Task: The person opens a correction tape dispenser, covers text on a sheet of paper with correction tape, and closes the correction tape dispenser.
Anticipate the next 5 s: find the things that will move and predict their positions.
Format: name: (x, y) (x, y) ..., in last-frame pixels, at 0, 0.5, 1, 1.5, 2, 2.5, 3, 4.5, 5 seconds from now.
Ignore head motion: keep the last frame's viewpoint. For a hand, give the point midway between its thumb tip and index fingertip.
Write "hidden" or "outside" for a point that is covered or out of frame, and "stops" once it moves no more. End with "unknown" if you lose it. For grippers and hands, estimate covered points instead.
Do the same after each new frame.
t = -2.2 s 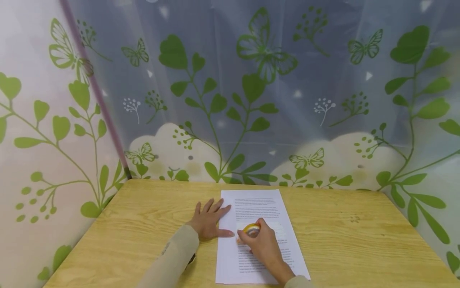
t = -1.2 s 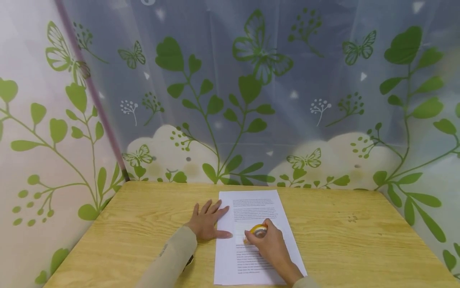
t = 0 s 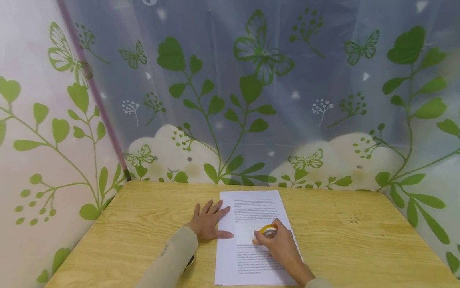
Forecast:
yellow correction tape dispenser: (267, 232) (272, 233) (276, 233) (278, 233) (281, 233) (286, 233) (291, 232) (298, 230) (294, 230)
right hand: (260, 227) (263, 228) (267, 229) (269, 229) (272, 228) (276, 228) (280, 228) (287, 224) (283, 225)

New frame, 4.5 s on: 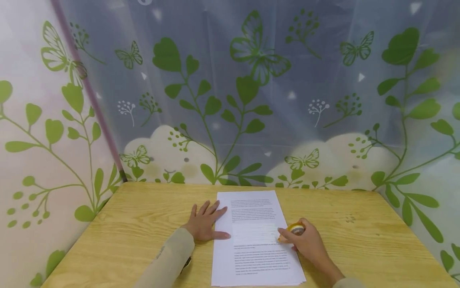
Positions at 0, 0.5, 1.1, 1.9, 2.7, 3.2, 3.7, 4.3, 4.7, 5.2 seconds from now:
yellow correction tape dispenser: (295, 230) (291, 230) (295, 230) (301, 230) (293, 231) (299, 231) (283, 229) (251, 234) stops
right hand: (284, 224) (280, 225) (284, 226) (290, 222) (284, 226) (288, 219) (273, 218) (243, 226) stops

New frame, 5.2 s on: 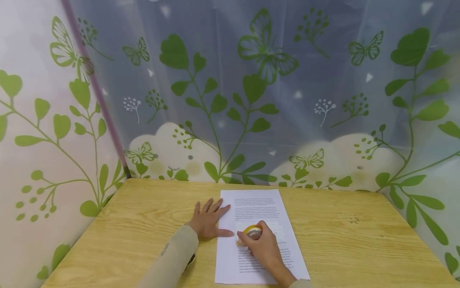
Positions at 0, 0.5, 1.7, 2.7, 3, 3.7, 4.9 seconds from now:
yellow correction tape dispenser: (252, 233) (250, 235) (259, 234) (265, 233) (267, 233) (274, 233) (278, 233)
right hand: (244, 226) (244, 229) (252, 229) (258, 229) (260, 229) (266, 230) (270, 229)

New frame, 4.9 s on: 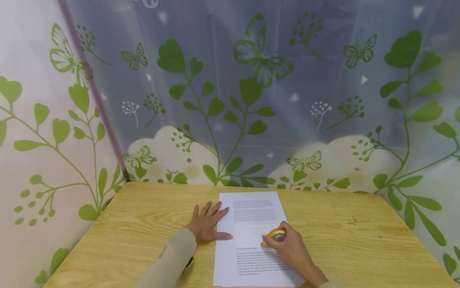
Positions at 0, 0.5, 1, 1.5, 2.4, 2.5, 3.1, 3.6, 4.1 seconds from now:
yellow correction tape dispenser: (276, 235) (279, 235) (280, 235) (281, 235) (284, 235) (284, 234) (286, 234) (289, 233) (284, 234)
right hand: (268, 231) (270, 231) (271, 231) (272, 231) (275, 231) (275, 231) (276, 230) (278, 227) (275, 229)

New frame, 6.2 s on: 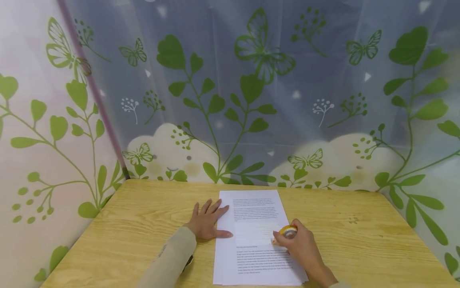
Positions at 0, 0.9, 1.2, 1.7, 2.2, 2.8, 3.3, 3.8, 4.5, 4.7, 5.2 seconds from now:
yellow correction tape dispenser: (287, 233) (285, 233) (288, 233) (288, 233) (291, 233) (294, 232) (293, 233) (299, 233) stops
right hand: (278, 228) (276, 229) (279, 228) (278, 228) (281, 228) (283, 227) (282, 229) (289, 228) stops

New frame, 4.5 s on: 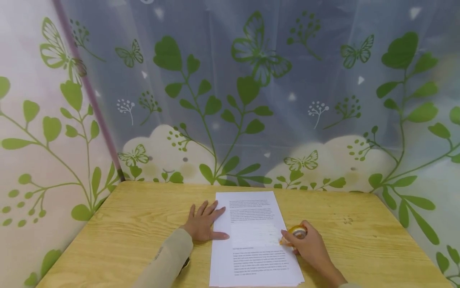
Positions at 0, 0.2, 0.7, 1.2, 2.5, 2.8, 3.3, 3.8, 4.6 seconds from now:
yellow correction tape dispenser: (296, 233) (295, 232) (297, 233) (296, 231) (247, 237) stops
right hand: (286, 227) (285, 228) (286, 229) (286, 220) (239, 232) stops

